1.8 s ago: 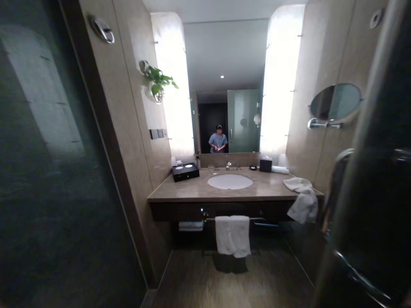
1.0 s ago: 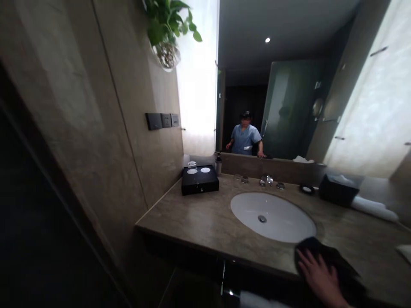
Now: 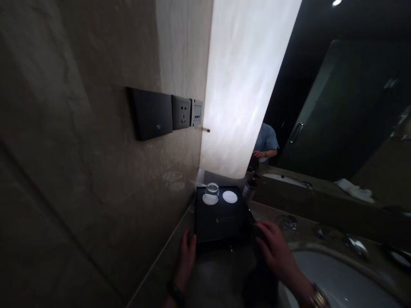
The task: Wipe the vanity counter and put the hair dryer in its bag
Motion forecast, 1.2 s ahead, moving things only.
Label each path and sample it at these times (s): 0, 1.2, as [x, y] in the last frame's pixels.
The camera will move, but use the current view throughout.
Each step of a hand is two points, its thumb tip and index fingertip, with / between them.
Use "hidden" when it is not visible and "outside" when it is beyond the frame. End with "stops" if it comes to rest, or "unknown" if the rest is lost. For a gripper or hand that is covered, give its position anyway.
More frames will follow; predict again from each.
dark cleaning cloth: [263, 261] [247, 231]
left hand: [193, 234]/[189, 231] [201, 223]/[195, 219]
right hand: [254, 241]/[248, 230] [243, 237]/[236, 238]

